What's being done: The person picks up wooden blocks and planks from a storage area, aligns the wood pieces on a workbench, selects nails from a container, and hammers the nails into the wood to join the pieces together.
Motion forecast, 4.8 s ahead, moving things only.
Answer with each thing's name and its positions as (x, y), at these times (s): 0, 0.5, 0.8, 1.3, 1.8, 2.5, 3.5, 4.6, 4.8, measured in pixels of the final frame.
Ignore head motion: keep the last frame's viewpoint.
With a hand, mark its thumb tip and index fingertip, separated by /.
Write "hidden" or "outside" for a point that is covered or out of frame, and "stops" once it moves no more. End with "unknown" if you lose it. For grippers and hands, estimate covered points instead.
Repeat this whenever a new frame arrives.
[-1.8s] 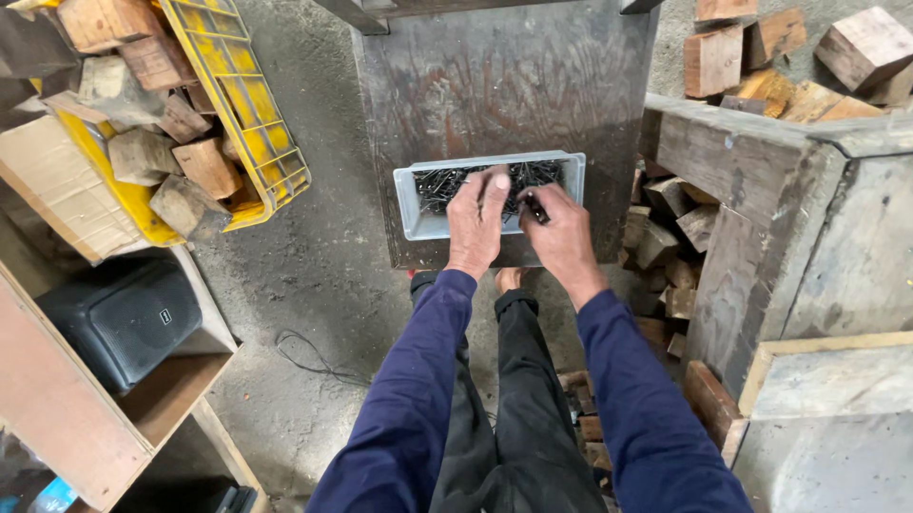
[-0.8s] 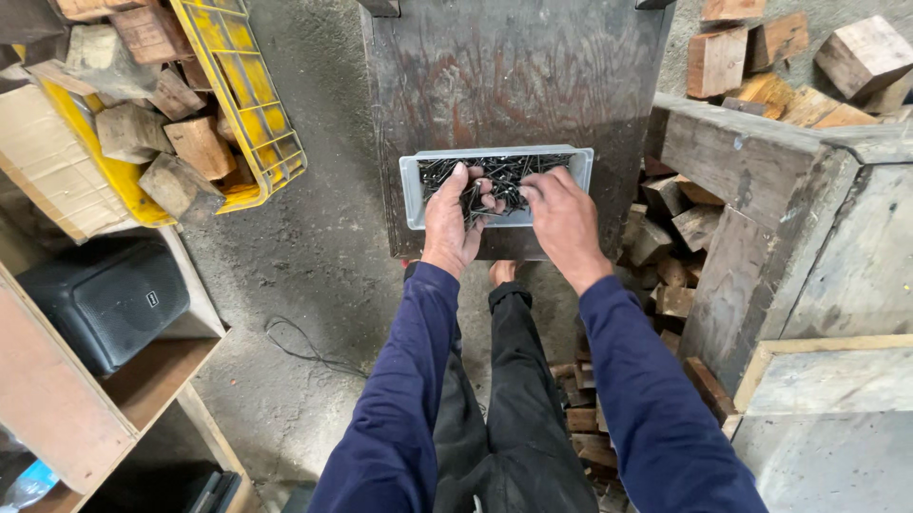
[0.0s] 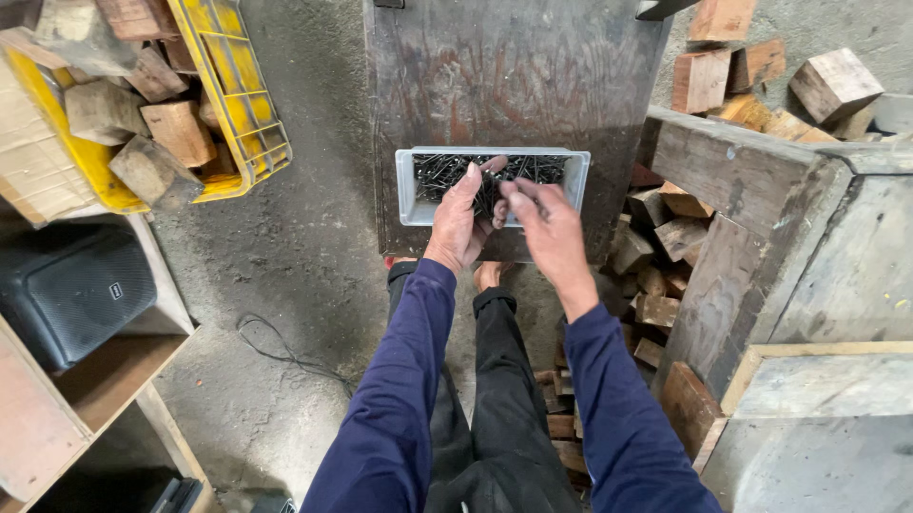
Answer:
bunch of dark nails: (488, 197) (498, 207) (498, 202) (493, 189) (503, 208) (482, 198) (497, 184) outside outside
left hand: (471, 165)/(504, 162) (492, 176)/(518, 169) (495, 175)/(512, 181) (478, 157)/(511, 165) (503, 169)/(527, 164) (468, 161)/(497, 173) (465, 143)/(498, 142) outside/(756, 502) outside
right hand: (518, 198)/(521, 180) (510, 194)/(508, 189) (536, 181)/(531, 179) (503, 219)/(511, 191) (514, 194)/(509, 189) (522, 207)/(521, 205) (557, 217)/(553, 211) (734, 512)/(734, 500) outside

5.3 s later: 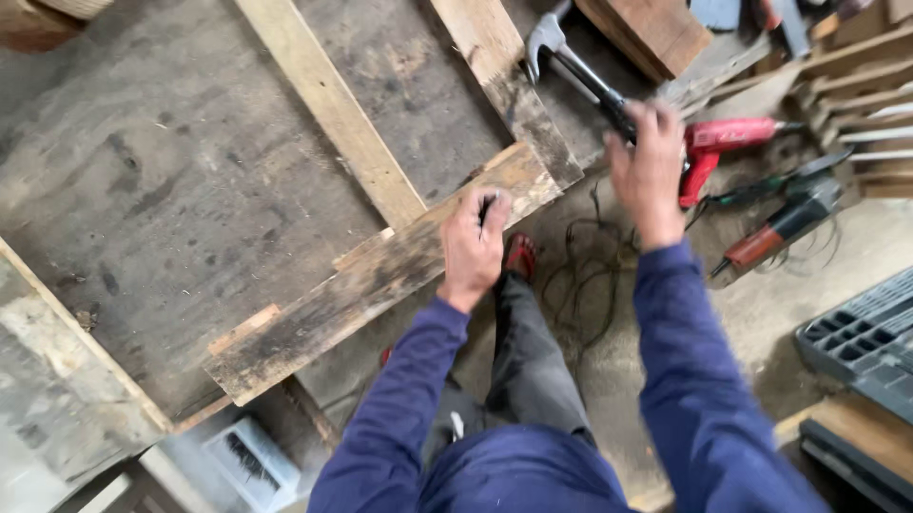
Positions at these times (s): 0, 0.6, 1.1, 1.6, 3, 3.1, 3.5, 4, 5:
bunch of dark nails: (485, 211) (510, 172) (513, 175) (509, 181) (527, 184) (531, 180) hidden hidden (466, 185)
claw hammer with black grip: (592, 83) (609, 80) (601, 216) (594, 213) (570, 263) (587, 263) (594, 279) (581, 265) (595, 266)
left hand: (503, 200)/(501, 200) (530, 160)/(520, 160) (532, 165)/(525, 161) (530, 168)/(522, 163) (542, 183)/(540, 173) (545, 181)/(546, 169) (539, 229)/(495, 139) (534, 225)/(501, 146) (482, 173)/(476, 163)
right hand: (610, 135)/(627, 103) (642, 141)/(651, 116) (605, 251)/(592, 257) (599, 249)/(593, 262) (561, 305)/(571, 309) (572, 313)/(570, 316) (579, 313)/(565, 323) (573, 304)/(564, 315) (578, 305)/(571, 315)

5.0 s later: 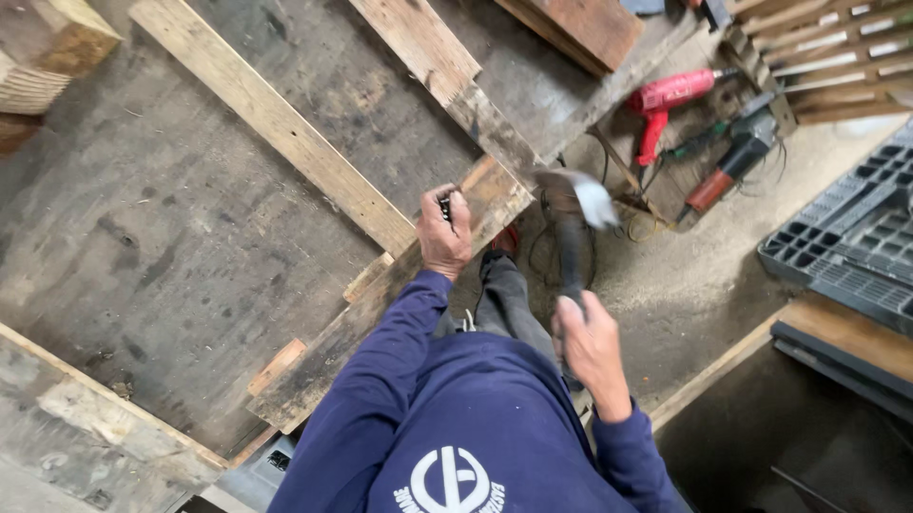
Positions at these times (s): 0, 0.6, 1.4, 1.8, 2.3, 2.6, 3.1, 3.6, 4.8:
bunch of dark nails: (445, 208) (449, 206) (443, 190) (432, 209) (467, 228) (468, 209) (464, 207) (407, 219) (397, 227)
claw hammer with black grip: (571, 264) (817, 442) (591, 245) (576, 254) (571, 253) (577, 254) (560, 255) (592, 245) (540, 249)
left hand: (457, 196)/(449, 186) (458, 191)/(459, 181) (456, 182)/(452, 179) (432, 187)/(428, 189) (467, 204)/(467, 207) (484, 197)/(476, 197) (484, 202)/(473, 202) (404, 206)/(409, 205) (394, 218)/(377, 205)
right hand: (562, 300)/(558, 307) (672, 380)/(656, 339) (581, 278)/(580, 286) (580, 273)/(591, 281) (585, 279)/(592, 280) (584, 275)/(596, 278) (581, 279)/(588, 274) (612, 280)/(605, 268) (571, 258)/(579, 250)

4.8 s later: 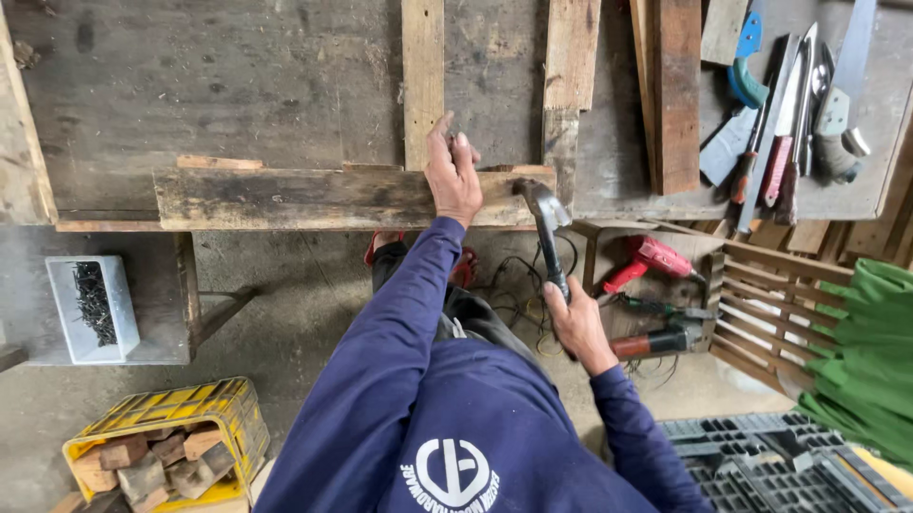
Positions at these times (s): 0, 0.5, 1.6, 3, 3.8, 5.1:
bunch of dark nails: (452, 148) hidden hidden (321, 235) (427, 294) (356, 191)
claw hammer with black grip: (551, 254) (595, 200) (578, 183) (578, 183) (597, 163) (432, 279)
dark-stained weathered plank: (357, 200) (357, 200) (382, 197) stops
small pale wooden block: (372, 167) hidden (411, 170) hidden hidden hidden
left hand: (459, 138)/(453, 118) (435, 193)/(429, 189) (365, 245)/(344, 158) (340, 229)/(339, 218) (425, 287)/(429, 280) (374, 189)/(375, 180)
right hand: (553, 288)/(559, 289) (584, 234)/(596, 238) (384, 228)/(380, 189) (449, 308)/(453, 280) (587, 219)/(612, 208) (428, 327)/(433, 327)

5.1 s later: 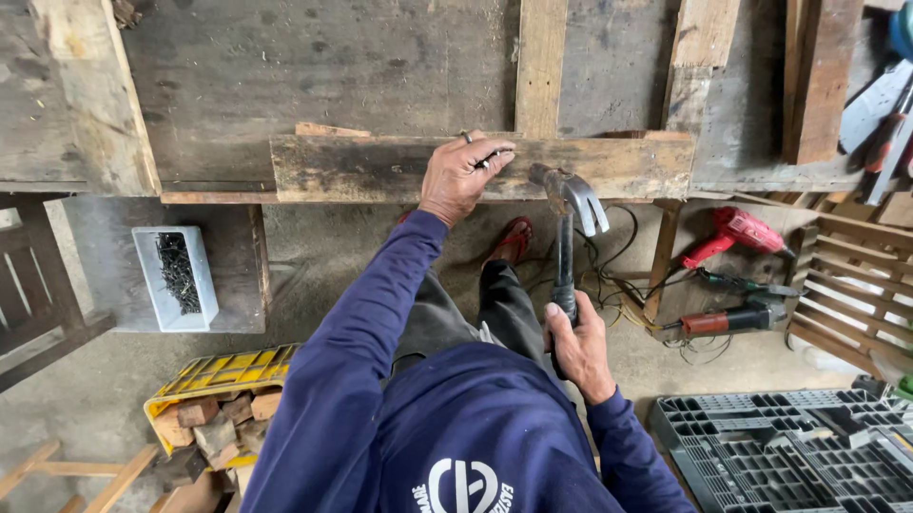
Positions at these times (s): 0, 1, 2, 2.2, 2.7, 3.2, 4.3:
bunch of dark nails: (485, 161) (493, 166) (438, 123) (442, 116) (436, 117) (444, 119) (459, 178)
claw hammer with black grip: (564, 256) (568, 248) (644, 269) (602, 218) (701, 211) (624, 226) (562, 254)
left hand: (506, 159)/(505, 149) (515, 164)/(516, 151) (447, 97)/(448, 87) (448, 94)/(450, 85) (442, 97)/(444, 87) (453, 96)/(445, 75) (483, 175)/(481, 161)
right hand: (551, 306)/(552, 305) (560, 291)/(566, 283) (584, 301)/(592, 287) (595, 268)/(586, 270) (648, 276)/(634, 266) (591, 273)/(592, 270) (550, 292)/(559, 298)

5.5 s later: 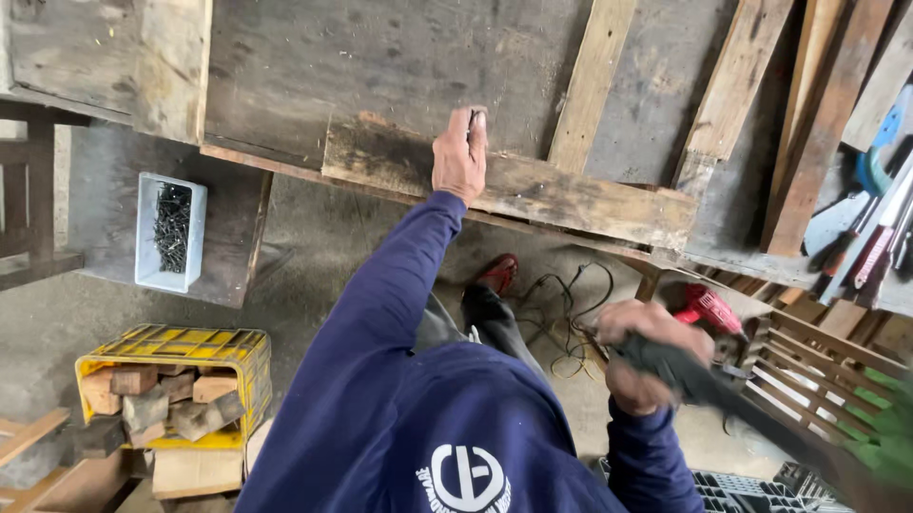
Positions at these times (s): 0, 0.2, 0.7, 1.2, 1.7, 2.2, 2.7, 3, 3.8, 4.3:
bunch of dark nails: (471, 131) (473, 129) (468, 129) (448, 142) (319, 179) (304, 146) (297, 173) (298, 183) hidden hidden
claw hammer with black grip: (735, 403) (558, 262) (566, 263) (544, 228) (472, 40) (479, 51) stops
small orange-brown wooden block: (385, 123) (385, 123) (385, 123) (385, 123) (385, 123) (395, 124) (405, 125) (395, 130) hidden hidden
left hand: (479, 117)/(481, 111) (481, 113)/(484, 99) (476, 110)/(468, 74) (468, 131)/(462, 136) (331, 162)/(330, 153) (322, 132)/(319, 128) (315, 157)/(316, 153) (315, 168)/(316, 160) (324, 197)/(310, 101) (326, 189)/(335, 105)
right hand: (615, 357)/(614, 330) (551, 285)/(562, 295) (557, 294)/(557, 297) (522, 262)/(539, 259) (492, 79)/(510, 37) (408, 214)/(428, 190) (396, 197)/(384, 169) (368, 192)/(393, 132) (385, 198)/(402, 157) (400, 206)/(403, 178)

